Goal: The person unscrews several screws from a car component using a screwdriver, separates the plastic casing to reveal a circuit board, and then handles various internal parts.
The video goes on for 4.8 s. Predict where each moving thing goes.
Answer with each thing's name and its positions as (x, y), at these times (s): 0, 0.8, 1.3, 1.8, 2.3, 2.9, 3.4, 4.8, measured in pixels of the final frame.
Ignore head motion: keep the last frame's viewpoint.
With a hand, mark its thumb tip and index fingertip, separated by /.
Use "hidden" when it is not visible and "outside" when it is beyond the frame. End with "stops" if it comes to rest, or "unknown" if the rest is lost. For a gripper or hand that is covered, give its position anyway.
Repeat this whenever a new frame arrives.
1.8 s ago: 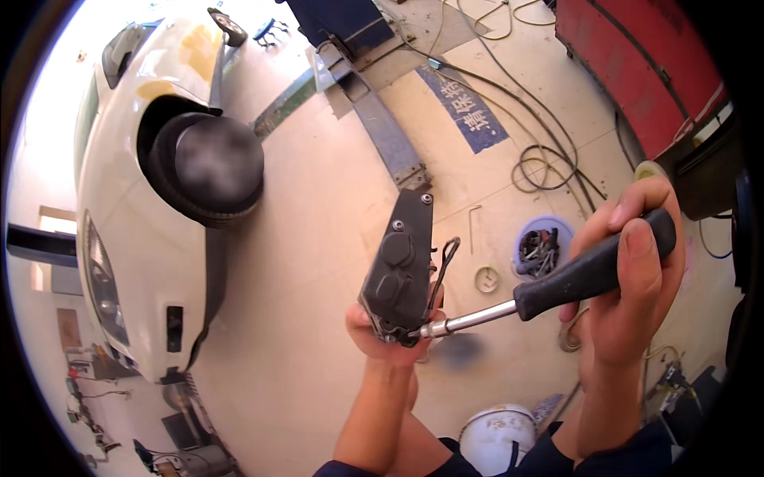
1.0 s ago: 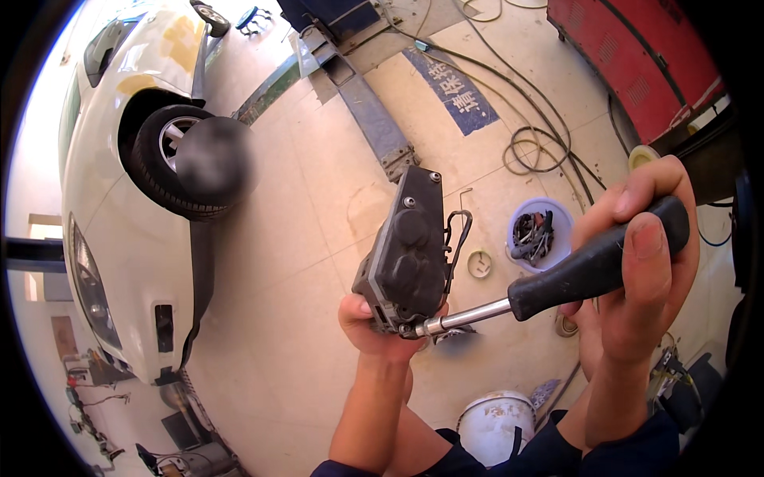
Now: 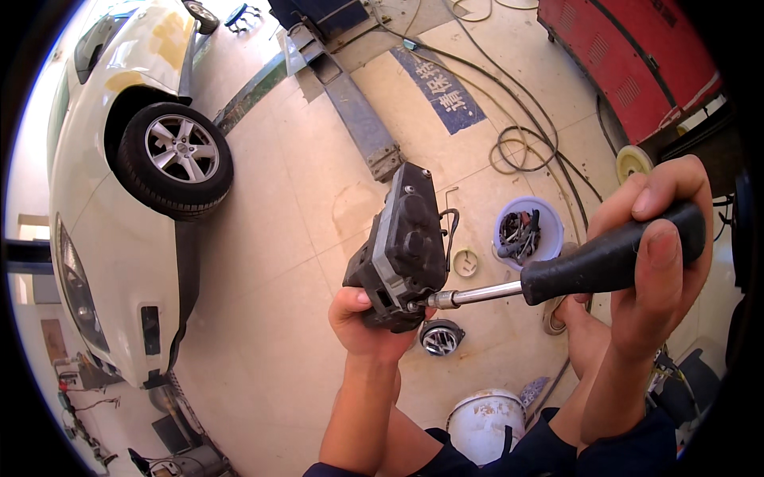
black-handled screwdriver: (563, 277) (578, 227) (574, 239) (577, 249) (577, 241) (546, 240) stops
black and silver motor unit: (407, 242) (454, 234) (447, 235) (464, 241) (460, 240) (434, 238) (443, 230) (433, 225)
black plastic housing: (363, 277) (408, 282) (404, 282) (418, 284) (413, 287) (393, 283) (404, 273) (389, 272)
long silver screw: (413, 306) (484, 287) (476, 290) (473, 293) (482, 303) (461, 289) (465, 272) (461, 275)
left hand: (355, 299)/(397, 232) (408, 282)/(427, 242) (397, 277)/(421, 241) (395, 259)/(439, 242) (405, 282)/(423, 248) (394, 274)/(396, 247) (395, 250)/(419, 234) (387, 258)/(392, 232)
right hand: (663, 231)/(648, 196) (663, 136)/(647, 153) (655, 149)/(652, 196) (674, 174)/(660, 228) (634, 138)/(633, 177) (593, 197)/(578, 178) (587, 188)/(583, 196) (596, 181)/(580, 180)

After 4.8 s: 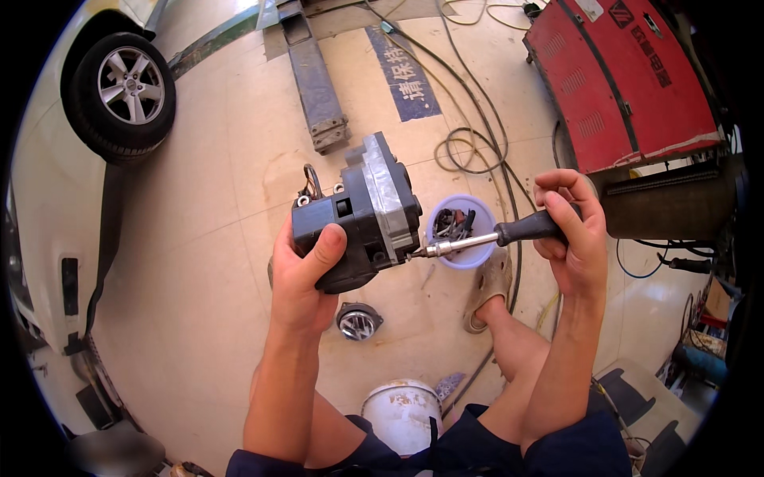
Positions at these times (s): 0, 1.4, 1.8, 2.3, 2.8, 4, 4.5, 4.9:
black-handled screwdriver: (501, 234) (507, 228) (509, 231) (500, 229) (529, 216) (458, 283) (411, 301) (412, 308)
black and silver motor unit: (387, 199) (391, 201) (391, 201) (386, 202) (389, 201) (390, 187) (344, 194) (346, 202)
black plastic housing: (331, 242) (334, 243) (333, 241) (329, 243) (329, 244) (340, 230) (305, 232) (304, 243)
long silver screw: (408, 256) (412, 260) (415, 257) (410, 262) (415, 263) (446, 218) hidden hidden
left hand: (335, 225)/(338, 200) (339, 227)/(338, 202) (339, 225)/(341, 200) (325, 225)/(338, 201) (325, 229)/(339, 200) (348, 209)/(348, 194) (303, 206)/(318, 197) (312, 225)/(311, 212)
right hand: (560, 190)/(542, 186) (580, 194)/(559, 176) (593, 182)/(559, 171) (563, 165)/(540, 189) (594, 166)/(587, 162) (477, 203)/(466, 214) (409, 265)/(408, 271) (392, 284)/(398, 288)

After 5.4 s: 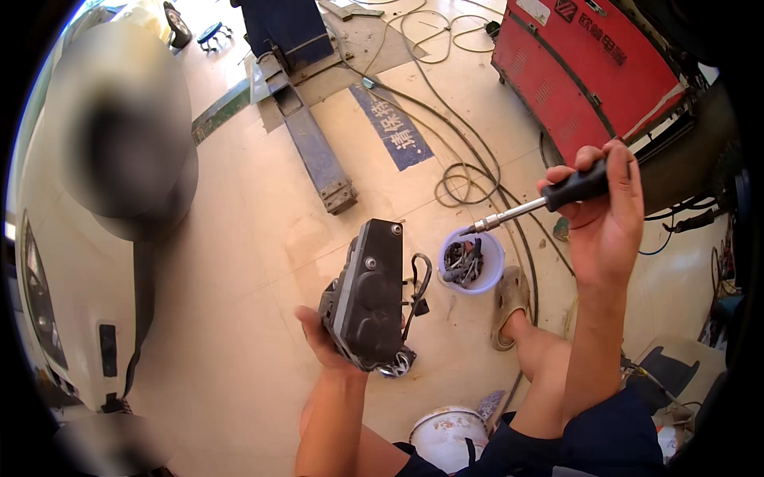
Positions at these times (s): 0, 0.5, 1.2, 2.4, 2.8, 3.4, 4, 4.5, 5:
black-handled screwdriver: (547, 199) (539, 218) (535, 218) (538, 242) (512, 216) (489, 222) (472, 227) (473, 230) (479, 231)
black and silver motor unit: (371, 292) (399, 293) (402, 292) (425, 286) (417, 273) (398, 279) (381, 273) stops
black plastic housing: (331, 308) (356, 297) (356, 295) (376, 313) (368, 306) (354, 312) (338, 304) stops
long silver screw: (370, 262) (370, 262) (409, 261) (439, 268) (423, 248) (408, 255) (395, 247) (388, 241) (396, 243)
left hand: (294, 305)/(356, 267) (323, 292)/(381, 260) (328, 298)/(385, 259) (382, 312)/(386, 279) (377, 307)/(373, 278) (357, 309)/(351, 279) (331, 293)/(340, 272) (326, 287)/(335, 260) (335, 283)/(340, 267)
right hand: (625, 153)/(605, 147) (637, 180)/(610, 157) (627, 186)/(602, 158) (626, 177)/(617, 233) (589, 159)/(580, 185) (529, 179)/(532, 197) (513, 207)/(511, 213) (514, 221)/(516, 233) (520, 203)/(524, 210)

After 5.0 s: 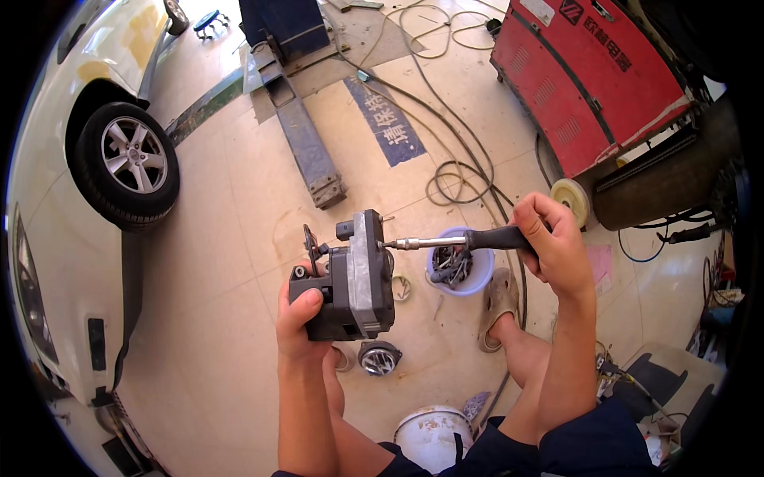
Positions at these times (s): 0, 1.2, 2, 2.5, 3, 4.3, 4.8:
black-handled screwdriver: (469, 240) (480, 234) (476, 229) (479, 233) (473, 229) (495, 220) (514, 225)
black and silver motor unit: (366, 274) (375, 279) (368, 275) (367, 276) (368, 276) (391, 278) (393, 280)
black plastic housing: (319, 305) (324, 308) (321, 305) (319, 306) (318, 309) (338, 308) (340, 309)
long silver screw: (382, 244) (393, 254) (385, 247) (386, 249) (385, 250) (411, 253) (414, 255)
left hand: (315, 290)/(321, 271) (322, 300)/(324, 275) (318, 297)/(322, 273) (316, 299)/(322, 274) (314, 299)/(322, 273) (340, 301)/(344, 280) (341, 304)/(347, 279)
right hand: (514, 213)/(518, 220) (530, 225)/(526, 209) (526, 223)/(526, 209) (541, 223)/(527, 212) (533, 218)/(520, 211) (559, 194)/(541, 169) (579, 172)/(567, 175)

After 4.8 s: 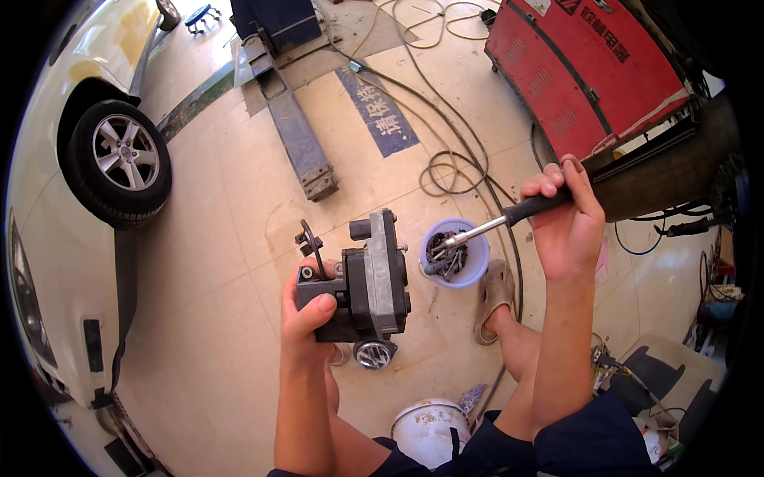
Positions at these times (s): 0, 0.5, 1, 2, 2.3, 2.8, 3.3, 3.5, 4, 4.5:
black-handled screwdriver: (507, 216) (470, 262) (425, 313) (441, 344) (442, 350) (451, 330) (448, 314) (447, 307) (403, 323) (424, 281)
black and silver motor unit: (382, 274) (395, 281) (382, 276) (433, 285) (437, 292) (431, 286) (378, 291) (340, 297) (299, 303) (310, 303)
long silver screw: (403, 248) (410, 247) hidden hidden hidden hidden (392, 274) (399, 262) (397, 287) hidden
left hand: (328, 300)/(335, 274) (344, 306)/(344, 278) (318, 303)/(324, 276) (339, 290)/(332, 297) (336, 294)/(332, 299) (339, 270)/(328, 270) (366, 283)/(373, 273) (311, 286)/(346, 276) (269, 299)/(305, 285) (268, 294)/(327, 274)
right hand: (575, 161)/(562, 164) (410, 245)/(425, 269) (404, 237)/(403, 257) (438, 242)/(419, 251) (440, 250)/(420, 258) (442, 249)/(431, 260) (413, 267)/(417, 271) (412, 256)/(416, 269) (400, 284)/(400, 290) (418, 251)/(414, 236)

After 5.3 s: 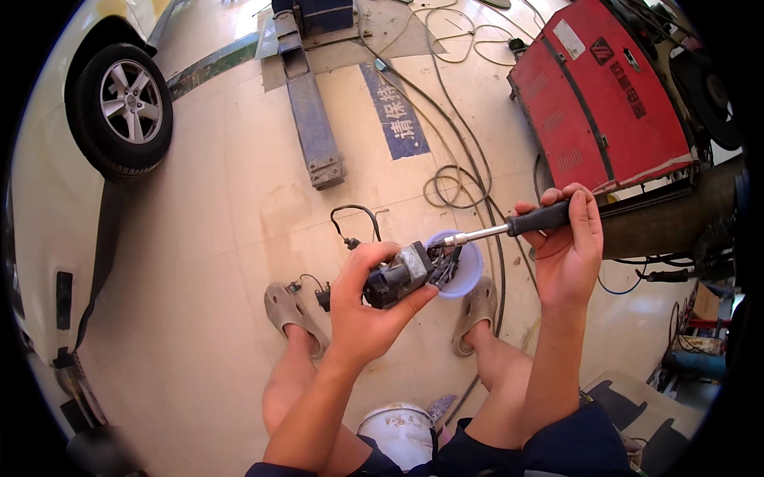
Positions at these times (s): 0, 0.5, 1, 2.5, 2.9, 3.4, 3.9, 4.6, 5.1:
black-handled screwdriver: (513, 225) (501, 227) (492, 239) (499, 261) (466, 239) (458, 241) (465, 241) stops
black and silver motor unit: (399, 275) (387, 292) (390, 296) (404, 310) (373, 297) (368, 293) (376, 293) stops
silver screw: (390, 249) (390, 249) (390, 249) (414, 264) (381, 254) (374, 249) (382, 251) (385, 247) (379, 252)
left hand: (430, 292)/(402, 258) (350, 257)/(403, 261) (346, 260)/(407, 270) (378, 256)/(422, 289) (352, 248)/(387, 276) (349, 245)/(381, 274) (356, 243)/(388, 274) (360, 240)/(391, 270) (354, 244)/(387, 271)
right hand: (585, 197)/(567, 192) (587, 202)/(568, 191) (589, 215)/(569, 200) (600, 216)/(574, 258) (510, 233)/(517, 220) (524, 216)/(504, 213) (523, 208)/(507, 204) (532, 215)/(517, 195) (521, 225)/(511, 203)

